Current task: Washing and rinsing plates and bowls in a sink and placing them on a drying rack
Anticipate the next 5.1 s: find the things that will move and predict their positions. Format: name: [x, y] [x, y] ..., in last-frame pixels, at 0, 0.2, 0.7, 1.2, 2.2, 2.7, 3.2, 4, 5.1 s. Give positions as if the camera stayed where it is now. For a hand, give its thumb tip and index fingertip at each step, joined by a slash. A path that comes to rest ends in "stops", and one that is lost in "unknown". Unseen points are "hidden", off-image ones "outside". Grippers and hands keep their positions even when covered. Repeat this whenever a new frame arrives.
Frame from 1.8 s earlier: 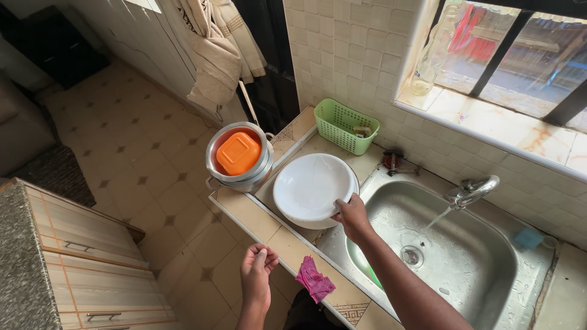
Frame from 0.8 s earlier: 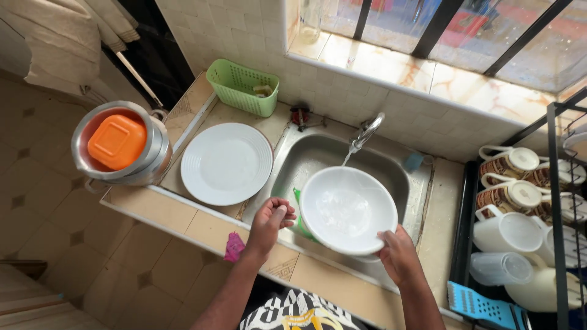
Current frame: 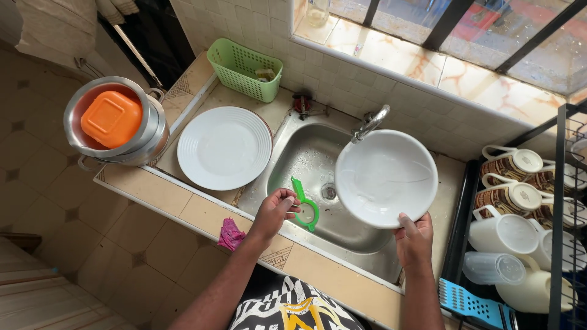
white bowl: [386, 179] [392, 168] [360, 169] [354, 196] [366, 185] [361, 181] [330, 183] [344, 164] [316, 162]
left hand: [291, 199]/[295, 199] [289, 197]/[292, 195] [287, 197]/[290, 196] [290, 201]/[293, 199] [289, 202]/[293, 200] [281, 195]/[285, 195] [283, 195]/[286, 194] [284, 195]/[287, 195] [274, 194]/[272, 190]
right hand: [403, 215]/[410, 206] [403, 206]/[413, 200] [382, 200]/[388, 192] [384, 217]/[392, 205] [386, 214]/[399, 207] [381, 211]/[392, 204] [356, 209]/[361, 197] [371, 189]/[382, 175] [346, 182]/[346, 168]

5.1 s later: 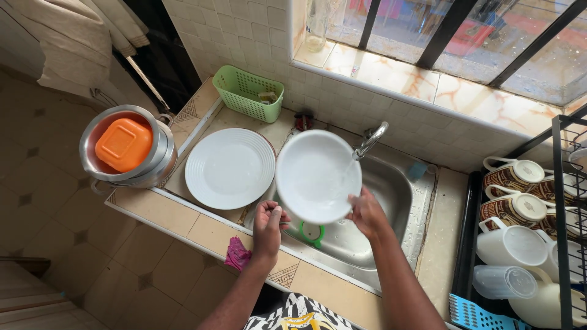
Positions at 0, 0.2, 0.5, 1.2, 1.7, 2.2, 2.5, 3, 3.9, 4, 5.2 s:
white bowl: [318, 176] [324, 162] [340, 174] [352, 183] [348, 195] [339, 196] [341, 194] [342, 192] [339, 193] [342, 196] [335, 188]
left hand: [278, 208]/[275, 205] [282, 211]/[279, 209] [303, 213]/[302, 210] [341, 197]/[350, 185] [329, 198]/[334, 186] [326, 200]/[331, 188] [324, 196]/[329, 186] [327, 198]/[333, 186] [322, 192]/[331, 193] [323, 193]/[331, 201] [300, 187]/[311, 182]
right hand: [348, 196]/[348, 181] [355, 180]/[359, 166] [369, 186]/[376, 170] [338, 221]/[338, 196] [332, 181]/[341, 164] [342, 167]/[346, 166] [325, 187]/[329, 170] [344, 159]/[353, 155] [321, 204]/[320, 185] [325, 192]/[326, 173] [367, 178]/[362, 189]

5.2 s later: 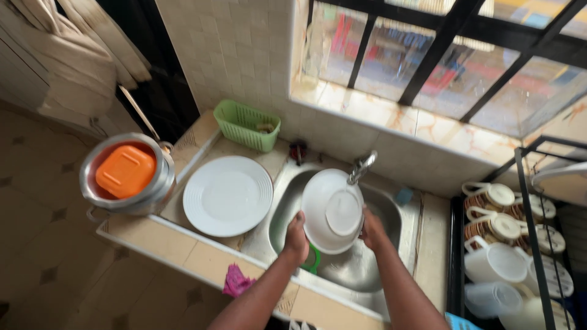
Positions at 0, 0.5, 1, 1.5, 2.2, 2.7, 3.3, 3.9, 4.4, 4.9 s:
white bowl: [332, 211] [341, 214] [348, 217] [326, 215] [323, 216] [346, 222] [585, 227] hidden hidden [551, 192]
left hand: [301, 210]/[310, 205] [304, 219]/[305, 218] [304, 214]/[307, 219] [296, 211]/[296, 213] [281, 216]/[286, 214] [304, 233]/[309, 231] [305, 233]/[311, 231] [303, 230]/[308, 229] [299, 231]/[303, 230] [294, 231]/[298, 230]
right hand: [362, 202]/[357, 213] [379, 205]/[373, 205] [388, 210]/[377, 208] [361, 214]/[356, 214] [371, 218]/[370, 196] [384, 218]/[383, 209] outside unknown

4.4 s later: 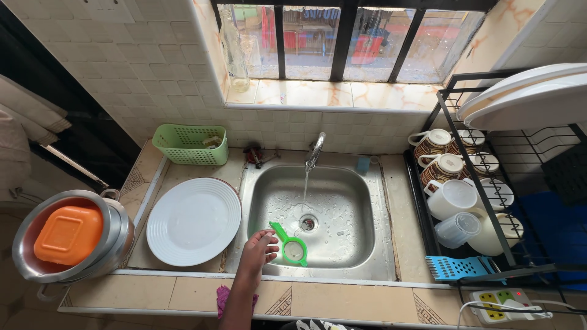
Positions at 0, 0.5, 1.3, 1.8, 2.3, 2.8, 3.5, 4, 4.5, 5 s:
white plate with ridged rim: [194, 222] [194, 222] [194, 222] [198, 222] [210, 215] [289, 222] [328, 229] [345, 210] [344, 192] [330, 190]
left hand: [270, 236]/[275, 233] [266, 237]/[270, 235] [214, 267]/[210, 264] [199, 277]/[194, 270] [200, 270]/[194, 263] [242, 245]/[240, 238] [269, 241]/[270, 238] [274, 241]/[276, 240] [271, 241]/[273, 240] [270, 243]/[271, 240]

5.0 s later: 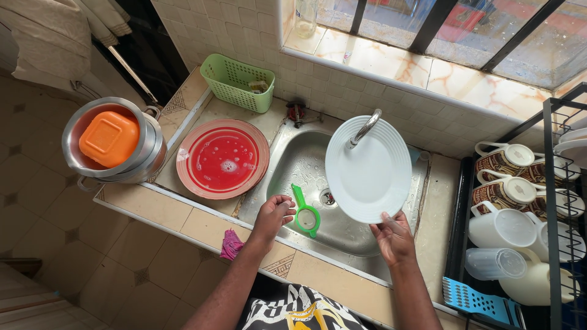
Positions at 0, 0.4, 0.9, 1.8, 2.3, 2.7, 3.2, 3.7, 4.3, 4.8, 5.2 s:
white plate with ridged rim: [368, 170] [345, 175] [320, 186] [357, 202] [358, 197] [353, 187] [350, 191] [345, 194] [347, 193] [342, 182] [357, 195]
left hand: [289, 202]/[290, 200] [292, 200]/[295, 198] [282, 197]/[291, 197] [303, 208]/[309, 180] [319, 206]/[322, 186] [314, 185]/[321, 184] [304, 180]/[322, 185] [303, 183]/[322, 182] [297, 183]/[323, 187] [299, 180]/[313, 178] [314, 194]/[317, 190]
right hand: [386, 213]/[391, 215] [366, 220]/[370, 220] [345, 229]/[352, 229] [392, 239]/[405, 243] [382, 214]/[393, 186] [320, 182]/[329, 159] [310, 238]/[313, 212] [353, 177]/[374, 157] [303, 219]/[302, 193] [376, 210]/[396, 196] [393, 207]/[395, 195]

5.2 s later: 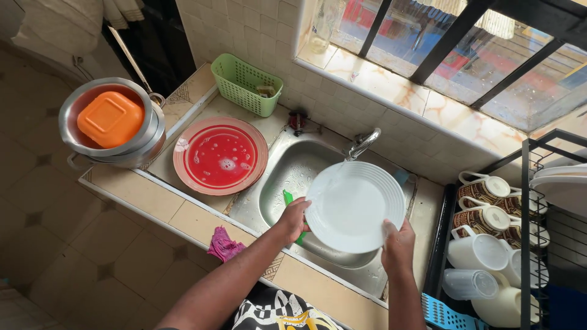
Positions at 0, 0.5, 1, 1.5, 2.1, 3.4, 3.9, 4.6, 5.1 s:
white plate with ridged rim: [354, 206] [359, 213] [344, 206] [345, 198] [343, 199] [332, 188] [329, 194] [346, 201] [352, 202]
left hand: [310, 201]/[312, 198] [318, 195]/[325, 193] [301, 187]/[317, 185] [300, 184]/[319, 183] [303, 183]/[318, 183] [300, 181]/[312, 182] [301, 183]/[312, 184] [300, 181]/[312, 183] [305, 192]/[308, 195]
right hand: [385, 221]/[387, 211] [386, 227]/[388, 211] [368, 250]/[347, 227] [333, 241]/[331, 215] [313, 183]/[317, 162] [308, 189]/[323, 170] [354, 160]/[354, 155] [396, 203]/[385, 199] [401, 206]/[392, 204]

